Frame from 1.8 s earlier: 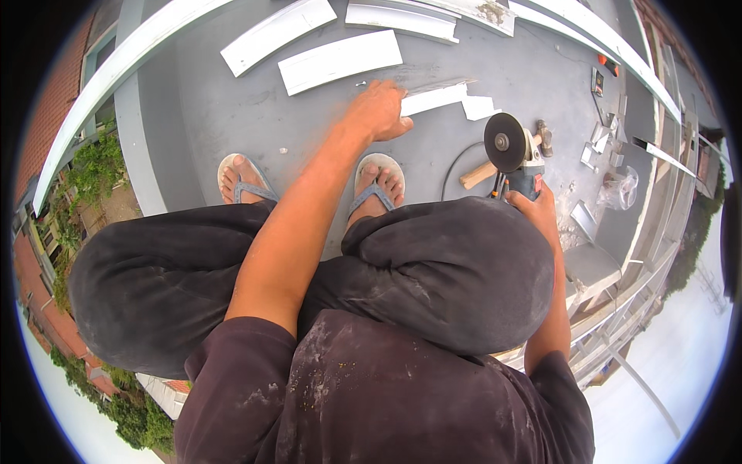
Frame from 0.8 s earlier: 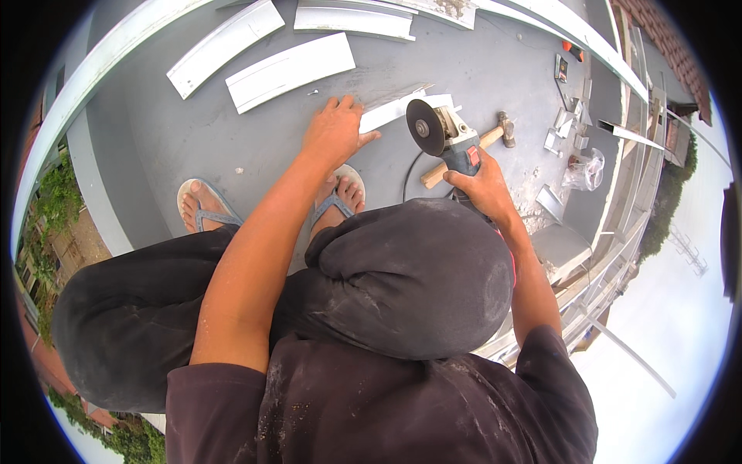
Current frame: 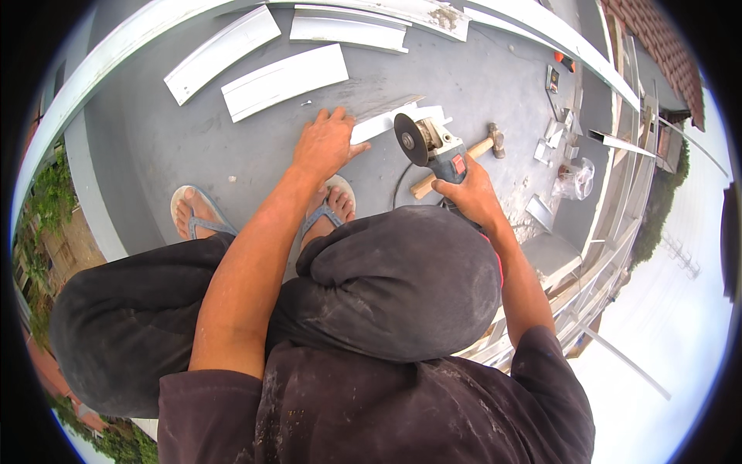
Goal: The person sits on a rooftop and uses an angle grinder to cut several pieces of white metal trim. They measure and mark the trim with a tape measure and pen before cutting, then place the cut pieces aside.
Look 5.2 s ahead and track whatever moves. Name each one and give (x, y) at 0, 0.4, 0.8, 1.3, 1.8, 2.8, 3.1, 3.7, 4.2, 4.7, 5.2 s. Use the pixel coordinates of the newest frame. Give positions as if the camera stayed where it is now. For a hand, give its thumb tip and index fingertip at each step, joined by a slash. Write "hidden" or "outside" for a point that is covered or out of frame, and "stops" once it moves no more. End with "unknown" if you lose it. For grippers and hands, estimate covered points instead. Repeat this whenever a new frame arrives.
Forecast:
angle grinder: (442, 157) (433, 162) (427, 165) (418, 165) (414, 163) (533, 224) (546, 247) (549, 265) (565, 278) (547, 271) (546, 227)
shorter white metal trim piece: (379, 123) (375, 123) (374, 124) (374, 124) (375, 123) (374, 86) (368, 84) (348, 114) (347, 103) (350, 100) (373, 80)
left hand: (364, 147)/(350, 123) (364, 145)/(349, 128) (365, 144)/(349, 127) (365, 144)/(352, 122) (366, 144)/(353, 123) (360, 145)/(335, 92) (351, 141)/(330, 92) (363, 168)/(330, 134) (317, 156)/(302, 107) (316, 148)/(305, 103) (341, 122)/(332, 81)
right hand: (436, 185)/(462, 159) (436, 181)/(448, 161) (434, 176)/(446, 161) (432, 175)/(446, 161) (431, 171)/(445, 158) (500, 191)/(464, 191) (493, 211)/(457, 201) (492, 210)/(455, 194) (485, 209)/(449, 194) (456, 219)/(455, 213) (496, 185)/(495, 192)

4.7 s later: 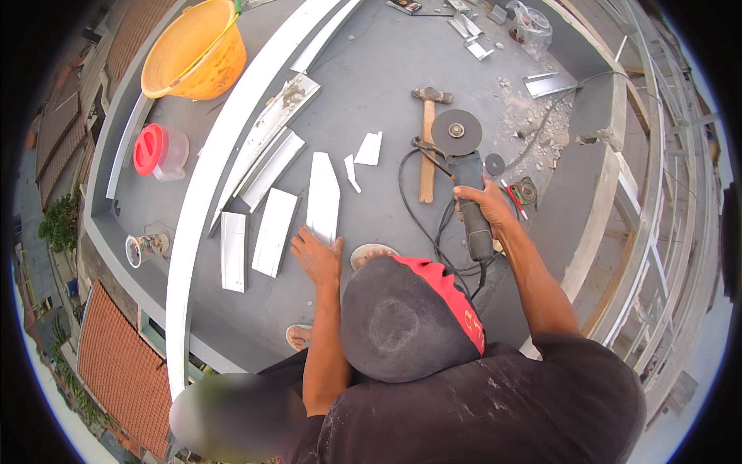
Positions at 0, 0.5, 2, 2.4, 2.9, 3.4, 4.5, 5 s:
angle grinder: (467, 180) (497, 116) stops
shorter white metal trim piece: (323, 197) (320, 172) (313, 181) (324, 191) (339, 177) (316, 163) (298, 157) (305, 173)
longer white metal trim piece: (550, 85) (550, 85) (555, 94) (568, 81) (462, 109) (331, 138) (341, 143) (341, 159)
left hand: (339, 242)/(303, 228) (336, 212)/(302, 201) (331, 212)/(295, 208) (331, 209)/(318, 224) (342, 200)/(343, 194) (337, 193)/(336, 179) (341, 203)/(316, 163) (328, 195)/(291, 201)
right hand: (456, 189)/(461, 180) (480, 117)/(491, 119) (545, 102)/(550, 102) (580, 103)/(582, 97) (449, 162)/(440, 158) (377, 201)/(374, 195) (367, 161)/(355, 162) (354, 183)/(367, 167)

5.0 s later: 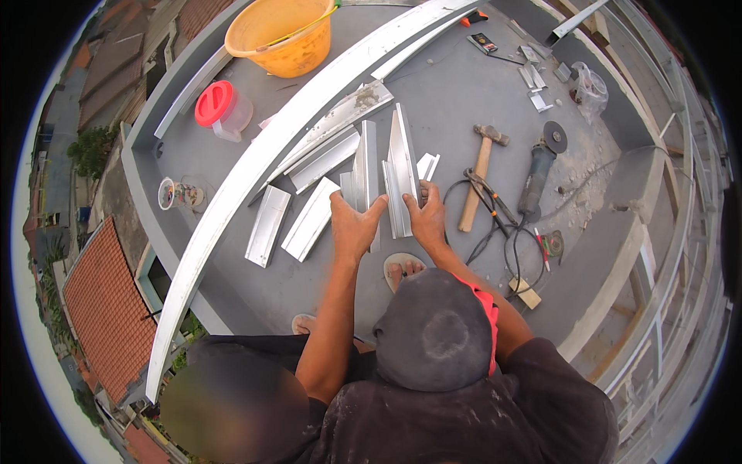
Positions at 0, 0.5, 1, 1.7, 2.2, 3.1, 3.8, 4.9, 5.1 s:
shorter white metal trim piece: (364, 172) (392, 180) (430, 195) (417, 149) (416, 153) (457, 105) (449, 106) stops
longer white metal trim piece: (400, 169) (387, 142) (382, 177) (394, 156) (366, 160) (380, 217) (365, 200) (368, 203) (378, 194)
small white metal offcut: (428, 166) (428, 166) (428, 166) (428, 166) (428, 166) (428, 166) (428, 166) (417, 197) (486, 93)
thin white metal sliver: (405, 186) (405, 186) (405, 186) (405, 186) (405, 186) (405, 186) (405, 186) (427, 186) (505, 102)
left hand: (382, 197)/(344, 192) (412, 208)/(373, 198) (399, 211)/(365, 202) (420, 212)/(410, 184) (386, 219)/(399, 188) (371, 223)/(374, 233) (371, 237)/(337, 220) (370, 240)/(342, 219) (377, 233)/(352, 209)
right hand: (406, 194)/(420, 184) (412, 198)/(415, 186) (445, 197)/(443, 192) (431, 158)/(423, 156) (398, 204)/(435, 154) (440, 95)/(478, 101) (441, 147)/(451, 157) (430, 186)/(430, 181) (502, 113)/(514, 101)

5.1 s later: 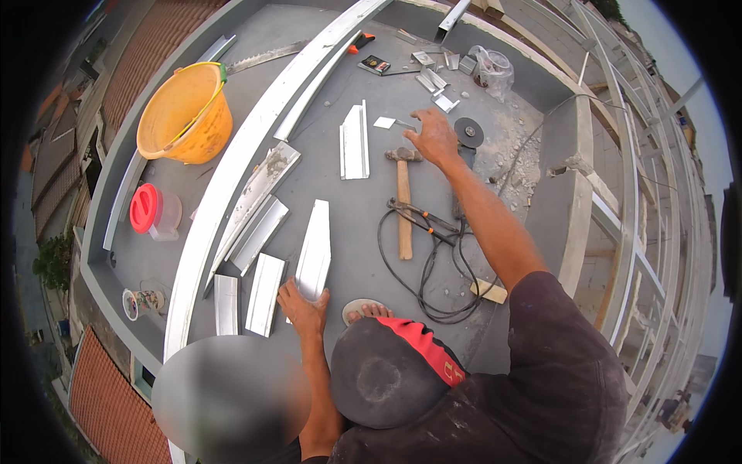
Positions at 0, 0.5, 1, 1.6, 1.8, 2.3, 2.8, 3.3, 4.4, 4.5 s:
angle grinder: (466, 153) (462, 168) (408, 209) (409, 235) (415, 237) (417, 236) (417, 233) (394, 218) (386, 215) (386, 215)
left hand: (325, 289)/(294, 273) (323, 283)/(294, 259) (424, 257)/(417, 249) (433, 296)/(433, 293) (437, 298)/(438, 295) (431, 300)/(443, 299) (427, 297)/(427, 288) (335, 271)/(308, 247) stops
right hand: (407, 134)/(416, 117) (448, 169)/(467, 178) (394, 215)/(417, 203) (434, 223)/(410, 231) (438, 227)/(416, 237) (444, 228)/(417, 244) (411, 239)/(416, 240) (403, 231)/(404, 211) (397, 229)/(400, 200) (396, 230)/(400, 201)

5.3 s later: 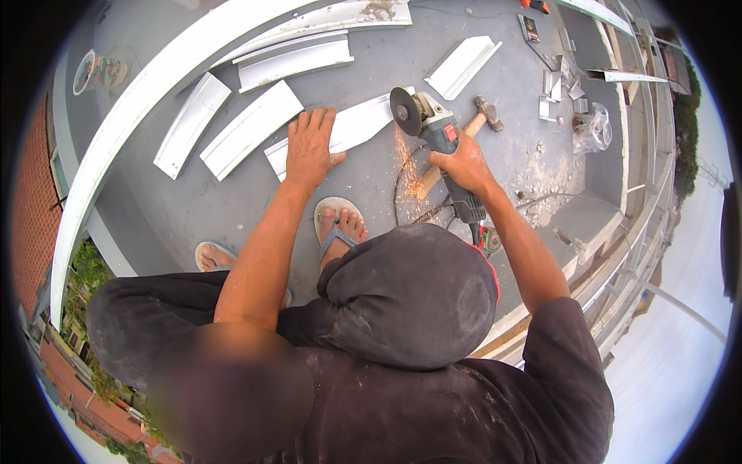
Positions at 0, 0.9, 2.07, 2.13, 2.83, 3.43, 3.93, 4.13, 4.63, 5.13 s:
angle grinder: (443, 142) (440, 131) (449, 138) (456, 135) (453, 172) (448, 164) (446, 155) stops
left hand: (340, 154)/(336, 111) (340, 156)/(335, 111) (343, 149)/(336, 109) (345, 152)/(337, 112) (330, 153)/(326, 137) stops
right hand: (435, 156)/(446, 139) (429, 147)/(442, 129) (434, 148)/(447, 132) (441, 151)/(451, 135) (442, 190)/(451, 168) (437, 183)/(448, 163) (434, 175)/(450, 152) stops

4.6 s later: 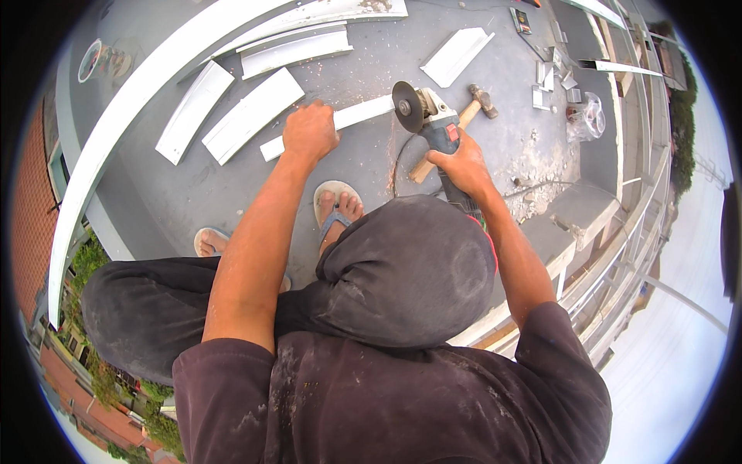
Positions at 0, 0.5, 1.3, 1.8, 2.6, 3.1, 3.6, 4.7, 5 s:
angle grinder: (441, 137) (441, 136) (439, 131) (483, 151) (487, 182) (480, 179) (467, 172) (443, 156) (441, 149)
longer white metal trim piece: (343, 118) (343, 119) (342, 118) (326, 128) (339, 130) (330, 127) (345, 120) (341, 126) (341, 126)
left hand: (332, 134)/(324, 124) (329, 132)/(326, 124) (329, 130)/(327, 123) (345, 117)/(322, 108) (327, 140)/(334, 144) (311, 111)/(340, 127) (387, 166)/(350, 128) (428, 230)/(421, 200) (432, 226)/(424, 203)
right hand: (431, 155)/(447, 136) (431, 155)/(444, 139) (431, 148)/(442, 132) (499, 138)/(472, 150) (516, 186)/(482, 172) (509, 181)/(472, 169) (493, 178)/(458, 174) (470, 165)/(439, 159) (463, 154)/(435, 153)

